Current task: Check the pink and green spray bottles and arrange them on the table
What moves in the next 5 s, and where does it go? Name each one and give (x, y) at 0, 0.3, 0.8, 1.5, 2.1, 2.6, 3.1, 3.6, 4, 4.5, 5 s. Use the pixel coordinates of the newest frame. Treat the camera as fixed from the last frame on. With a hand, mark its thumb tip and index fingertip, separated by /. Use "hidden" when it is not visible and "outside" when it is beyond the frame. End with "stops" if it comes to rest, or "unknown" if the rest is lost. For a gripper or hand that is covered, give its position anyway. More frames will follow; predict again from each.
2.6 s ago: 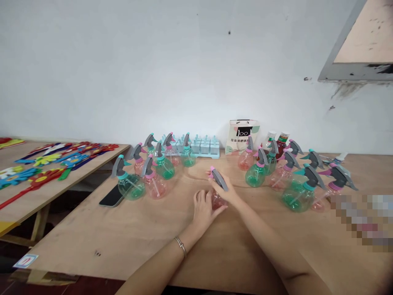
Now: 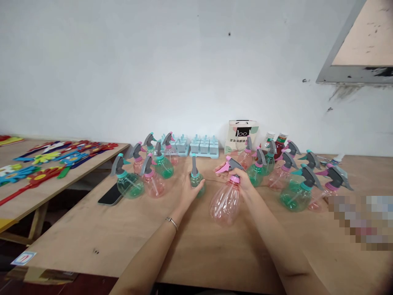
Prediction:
pink spray bottle: (227, 199) (228, 198) (268, 193) stops
green spray bottle with teal trigger: (196, 180) (195, 180) (197, 181) (197, 181) (212, 188) (216, 191) (214, 192) (214, 194) (214, 192) (212, 190) (218, 176)
pink spray bottle: (154, 183) (154, 183) (154, 183) (154, 183) (154, 183) (152, 180) (182, 182) stops
left hand: (203, 179)/(196, 172) (202, 180)/(196, 172) (202, 180)/(195, 172) (203, 180)/(196, 173) (218, 197)/(214, 182) (156, 168)/(132, 167) (184, 178)/(181, 175) stops
right hand: (229, 173)/(226, 168) (230, 173)/(226, 168) (268, 171)/(269, 170) (295, 201)/(329, 186) (206, 179)/(209, 168) (222, 167)/(219, 161) (222, 167)/(220, 165) (221, 169)/(218, 165) (222, 168)/(218, 162) (223, 167)/(219, 161) (219, 163)/(219, 158)

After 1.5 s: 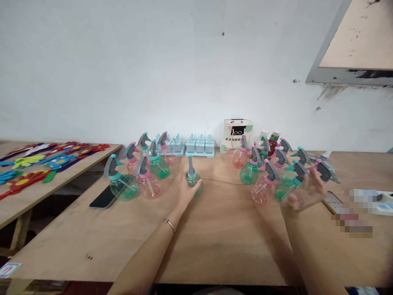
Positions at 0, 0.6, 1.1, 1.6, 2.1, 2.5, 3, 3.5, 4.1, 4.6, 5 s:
green spray bottle with teal trigger: (194, 180) (209, 187) (214, 188) (211, 189) (212, 191) (211, 189) (209, 188) (215, 174) (220, 162) (222, 157) (218, 155)
pink spray bottle: (149, 184) (149, 184) (148, 181) (178, 182) (179, 183) (180, 184) (180, 184) (180, 183) (180, 182) (181, 180) (200, 184)
left hand: (200, 179)/(193, 172) (215, 195)/(211, 181) (152, 169)/(127, 168) (181, 177)/(177, 175) (183, 178)/(179, 177) (183, 178)/(179, 176) (183, 178)/(180, 177) (183, 178)/(180, 176) (183, 178)/(180, 175) (184, 178)/(181, 175) (201, 190)/(199, 179)
right hand: (289, 196)/(319, 180) (204, 178)/(205, 167) (219, 166)/(215, 160) (218, 166)/(216, 163) (218, 168)/(215, 164) (219, 167)/(215, 161) (219, 166)/(216, 160) (216, 162)/(216, 157) (215, 166)/(229, 158) (218, 161)/(232, 156) (195, 184)/(201, 164)

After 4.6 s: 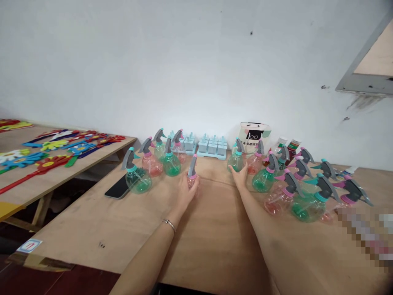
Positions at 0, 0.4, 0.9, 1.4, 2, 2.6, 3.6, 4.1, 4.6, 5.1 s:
pink spray bottle: (193, 179) (213, 186) (225, 197) (230, 203) (227, 199) (228, 200) (239, 189) (251, 180) (245, 176) (250, 174)
green spray bottle with teal trigger: (171, 162) (171, 162) (171, 162) (186, 174) (195, 182) stops
left hand: (196, 178)/(194, 174) (213, 193)/(211, 181) (176, 166)/(164, 161) (193, 179)/(180, 169) (201, 189)/(189, 177) (201, 189)/(189, 177) (201, 189)/(189, 176) (202, 189)/(189, 177) (202, 189)/(189, 177) (204, 191)/(191, 181)
right hand: (230, 164)/(245, 161) (208, 186)/(215, 166) (222, 177)/(214, 166) (226, 179)/(219, 173) (230, 177)/(230, 175) (231, 177)/(227, 170) (235, 170)/(233, 166) (244, 164)/(245, 164) (240, 165)/(244, 162) (234, 178)/(248, 168)

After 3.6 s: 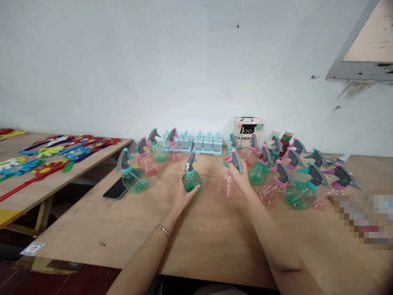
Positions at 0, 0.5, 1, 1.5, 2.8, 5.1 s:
pink spray bottle: (228, 180) (243, 172) (238, 169) stops
green spray bottle with teal trigger: (192, 179) (192, 179) (192, 178) (193, 179) (218, 196) (214, 200)
pink spray bottle: (174, 149) (174, 149) (174, 149) (174, 149) (177, 148) (186, 181)
left hand: (198, 185)/(185, 174) (198, 185)/(185, 174) (198, 185)/(185, 174) (200, 187)/(187, 178) (184, 150)/(176, 145) (195, 184)/(186, 174)
right hand: (228, 163)/(226, 160) (238, 158)/(239, 158) (235, 159)/(239, 157) (228, 172)/(241, 161) (216, 167)/(209, 166) (220, 167)/(217, 168)

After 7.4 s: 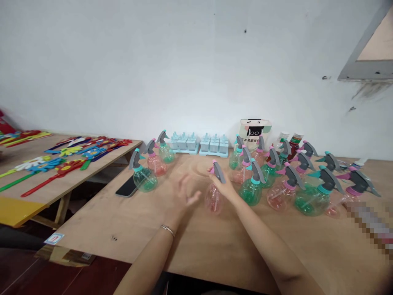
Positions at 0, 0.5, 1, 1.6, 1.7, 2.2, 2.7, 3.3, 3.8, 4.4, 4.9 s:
pink spray bottle: (214, 194) (223, 200) (228, 197) (222, 200) (222, 200) (224, 199) (223, 195) (215, 162) (219, 152) (218, 147) (218, 147)
green spray bottle with teal trigger: (145, 178) (159, 176) (197, 186) (196, 185) (196, 185) (196, 185) (196, 185) (195, 185) (195, 185) (195, 185) (201, 183)
left hand: (199, 189)/(190, 174) (168, 175)/(154, 169) (202, 189)/(193, 175) (200, 189)/(192, 175) (200, 189)/(192, 175) (201, 189)/(192, 174) (200, 188)/(193, 175) (199, 188)/(191, 173) (200, 188)/(192, 175) (199, 189)/(192, 175) (205, 191)/(198, 178)
right hand: (209, 175)/(208, 170) (221, 176)/(209, 167) (226, 174)/(219, 170) (227, 175)/(222, 170) (225, 176)/(220, 170) (230, 173)/(226, 168) (228, 175)/(224, 173) (214, 155)/(214, 152) (215, 157)/(224, 152) (214, 157)/(229, 153) (193, 178)/(202, 161)

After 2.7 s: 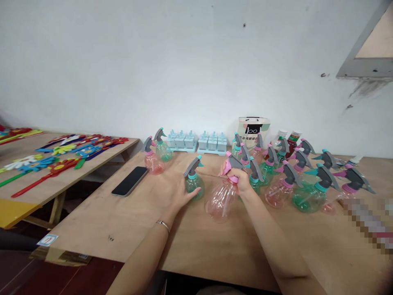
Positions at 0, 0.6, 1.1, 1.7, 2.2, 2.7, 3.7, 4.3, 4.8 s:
pink spray bottle: (222, 195) (215, 160) (218, 149) (217, 145) stops
green spray bottle with teal trigger: (195, 184) (193, 184) (193, 183) (193, 183) (200, 181) (207, 193) (216, 196) stops
pink spray bottle: (154, 161) (154, 161) (154, 161) (154, 161) (154, 161) (152, 159) (185, 182) stops
left hand: (199, 186)/(191, 173) (198, 186)/(189, 171) (198, 186)/(190, 173) (198, 187)/(190, 173) (204, 189)/(197, 176) (166, 161)/(150, 154) (193, 184)/(187, 179) stops
right hand: (227, 173)/(223, 171) (212, 152)/(212, 150) (214, 155)/(223, 149) (212, 155)/(227, 151) (191, 176)/(201, 159) (205, 167)/(201, 163) (221, 164)/(219, 163) (222, 163)/(218, 158) (224, 163)/(222, 161)

